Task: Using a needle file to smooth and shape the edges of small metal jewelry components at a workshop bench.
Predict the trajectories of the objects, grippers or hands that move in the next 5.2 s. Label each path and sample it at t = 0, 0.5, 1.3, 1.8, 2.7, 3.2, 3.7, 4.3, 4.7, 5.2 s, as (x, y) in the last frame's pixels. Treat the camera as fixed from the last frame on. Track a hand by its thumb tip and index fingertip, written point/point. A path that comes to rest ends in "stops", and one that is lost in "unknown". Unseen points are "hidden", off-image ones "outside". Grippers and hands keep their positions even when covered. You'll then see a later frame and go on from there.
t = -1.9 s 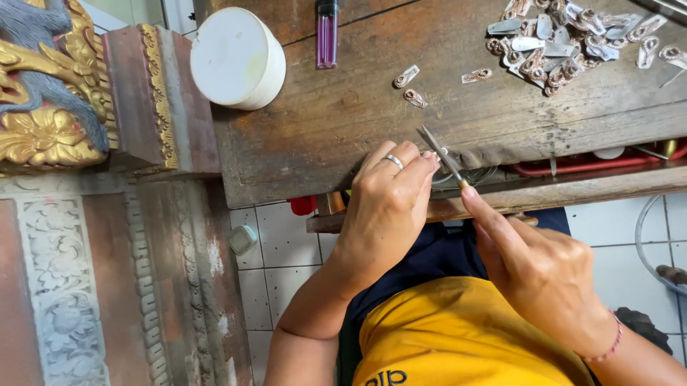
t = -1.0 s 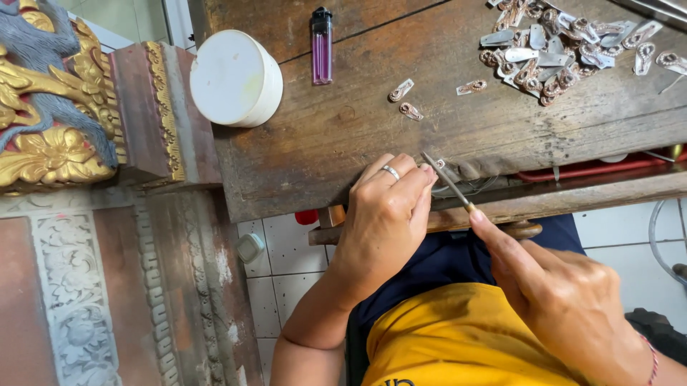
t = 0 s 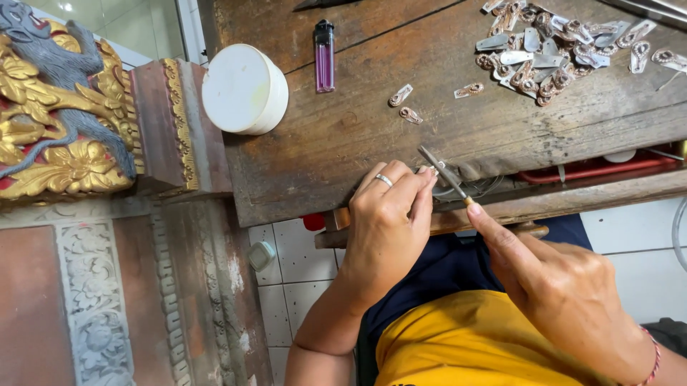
needle file with wooden handle: (451, 181) (455, 194) (452, 174) (472, 160) (464, 184) (479, 184) (481, 183) (447, 169) (445, 174) (447, 168)
left hand: (427, 173)/(431, 179) (426, 178)/(424, 198) (437, 181)/(425, 207) (438, 180)/(431, 199) (437, 178)/(433, 179) (435, 179)/(436, 184) (434, 175)/(433, 180) (429, 176)/(432, 188) (431, 177)/(423, 201) (432, 175)/(424, 201)
right hand: (497, 244)/(473, 211) (502, 259)/(478, 224) (498, 236)/(480, 200) (515, 229)/(499, 191) (501, 242)/(482, 213) (519, 250)/(503, 214) (519, 247)/(504, 214) (488, 228)/(463, 196) (492, 235)/(463, 202) (494, 232)/(467, 196)

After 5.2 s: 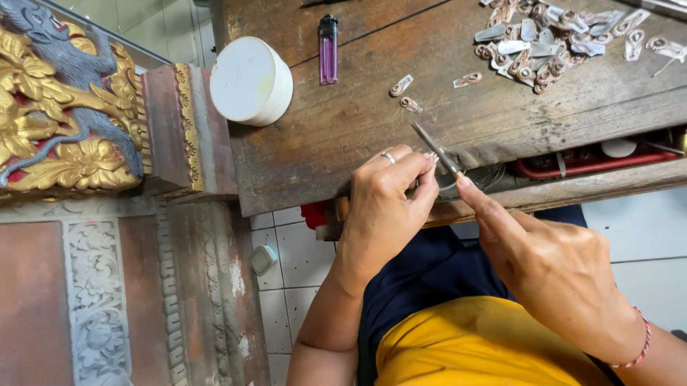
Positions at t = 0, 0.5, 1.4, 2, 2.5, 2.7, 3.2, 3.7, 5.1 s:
needle file with wooden handle: (443, 159) (453, 178) (455, 178) (452, 153) (444, 169) (446, 172) (451, 181) (499, 75) (521, 100)
small metal jewelry piece: (433, 157) (436, 155) (443, 156) (434, 157) (434, 155) (434, 154) (434, 156) (419, 118) (426, 112)
small metal jewelry piece: (467, 79) (467, 79) (467, 79) (467, 79) (467, 79) (467, 79) (467, 79) (467, 79) (478, 162)
left hand: (427, 161)/(419, 186) (424, 164)/(416, 189) (429, 172)/(427, 193) (428, 161)/(421, 186) (423, 161)/(424, 175) (422, 161)/(421, 178) (421, 161)/(417, 184) (418, 132)/(407, 139) (480, 162)/(479, 161)
right hand: (490, 222)/(463, 185) (498, 243)/(474, 206) (511, 227)/(483, 197) (497, 218)/(470, 180) (489, 231)/(463, 196) (487, 230)/(466, 198) (493, 241)/(470, 212) (535, 149)/(523, 101) (517, 164)/(512, 165)

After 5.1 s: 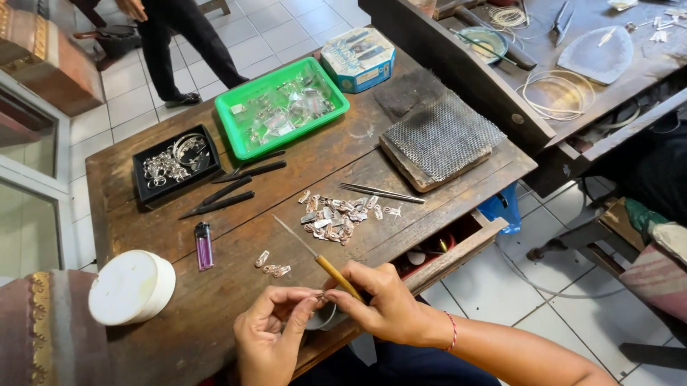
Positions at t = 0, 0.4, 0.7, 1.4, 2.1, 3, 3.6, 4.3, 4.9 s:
needle file with wooden handle: (319, 258) (336, 277) (337, 279) (319, 306) (309, 301) (318, 312) (311, 306) (308, 305) (310, 300)
small metal jewelry piece: (320, 297) (332, 309) (338, 320) (301, 309) stops
left hand: (312, 299)/(312, 298) (315, 311)/(308, 305) (319, 328)/(313, 317) (293, 313)/(285, 308) (288, 310)/(293, 324) (289, 316)/(293, 328) (289, 313)/(294, 326) (290, 311)/(292, 329) (292, 312)/(296, 325)
right hand: (328, 296)/(330, 296) (336, 308)/(339, 309) (344, 313)/(349, 320) (361, 339)/(339, 319) (349, 330)/(326, 314) (362, 345)/(336, 327) (356, 341)/(332, 322) (356, 340)/(326, 321) (352, 333)/(329, 315)

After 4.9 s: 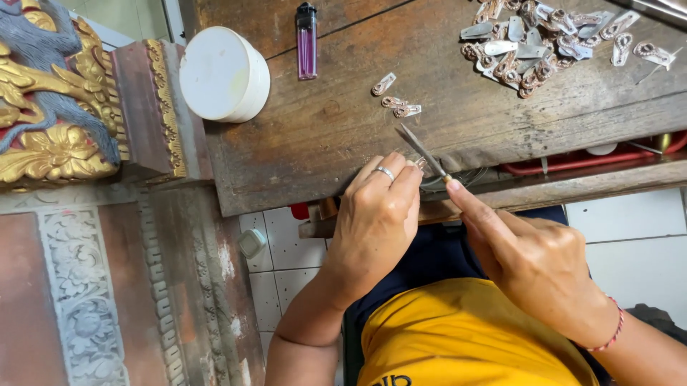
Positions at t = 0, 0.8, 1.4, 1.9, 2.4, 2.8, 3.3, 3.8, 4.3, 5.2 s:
needle file with wooden handle: (432, 161) (445, 192) (439, 186) (509, 119) (556, 110) (569, 119) (446, 166) (440, 166) (439, 177) (443, 185)
small metal jewelry piece: (500, 47) (500, 47) (500, 47) (500, 47) (500, 47) (463, 101) (420, 163) (415, 164) (420, 162) (428, 166)
left hand: (410, 173)/(412, 191) (407, 171)/(411, 193) (407, 173)/(410, 198) (412, 130)/(391, 102) (443, 67)/(448, 32) (495, 42)/(486, 43) (418, 174)/(411, 168) (417, 169)/(413, 165) (402, 168)/(400, 194) (410, 177)/(411, 198)
right hand: (473, 218)/(453, 188) (501, 253)/(469, 222) (485, 247)/(462, 215) (536, 188)/(535, 144) (574, 178)/(581, 133) (586, 189)/(593, 142) (487, 225)/(472, 195) (482, 224)/(464, 193) (478, 234)/(460, 204) (483, 240)/(463, 212)

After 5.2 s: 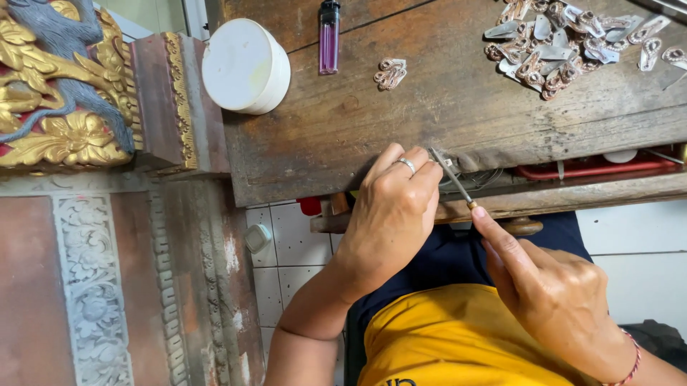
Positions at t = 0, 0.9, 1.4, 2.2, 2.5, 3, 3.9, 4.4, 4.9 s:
needle file with wooden handle: (457, 183) (457, 184) (455, 178) (442, 161) (447, 171) (446, 163) (451, 167) (448, 169) (448, 161)
left hand: (425, 173)/(426, 194) (429, 178)/(429, 192) (430, 173)/(430, 189) (434, 169)/(433, 189) (435, 172)/(433, 188) (440, 172)/(443, 187) (434, 167)/(433, 189) stops
right hand: (494, 240)/(476, 212) (496, 244)/(476, 214) (493, 235)/(475, 207) (481, 224)/(462, 190) (487, 236)/(470, 198) (485, 228)/(467, 193) (492, 227)/(472, 195) (488, 229)/(468, 198) (489, 226)/(471, 192)

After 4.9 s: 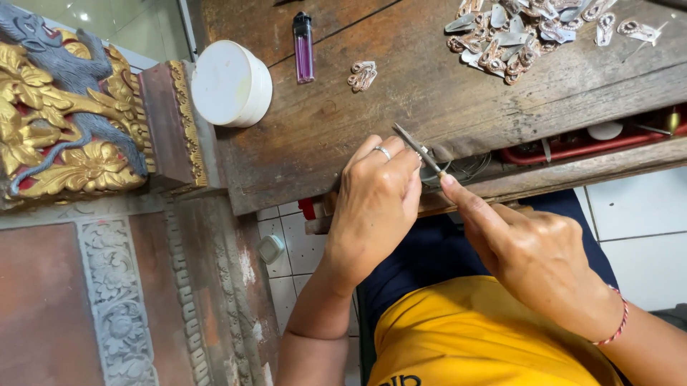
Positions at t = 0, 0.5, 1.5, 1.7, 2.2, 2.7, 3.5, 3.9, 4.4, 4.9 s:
needle file with wooden handle: (424, 157) (427, 159) (427, 161) (434, 170) (441, 177) (444, 181) (438, 175) stops
right hand: (472, 216)/(448, 184) (473, 219)/(450, 187) (472, 223)/(448, 188) (482, 229)/(459, 196) (490, 240)/(464, 205) (492, 241)/(468, 207) (483, 235)/(459, 201) (484, 239)/(460, 205) stops

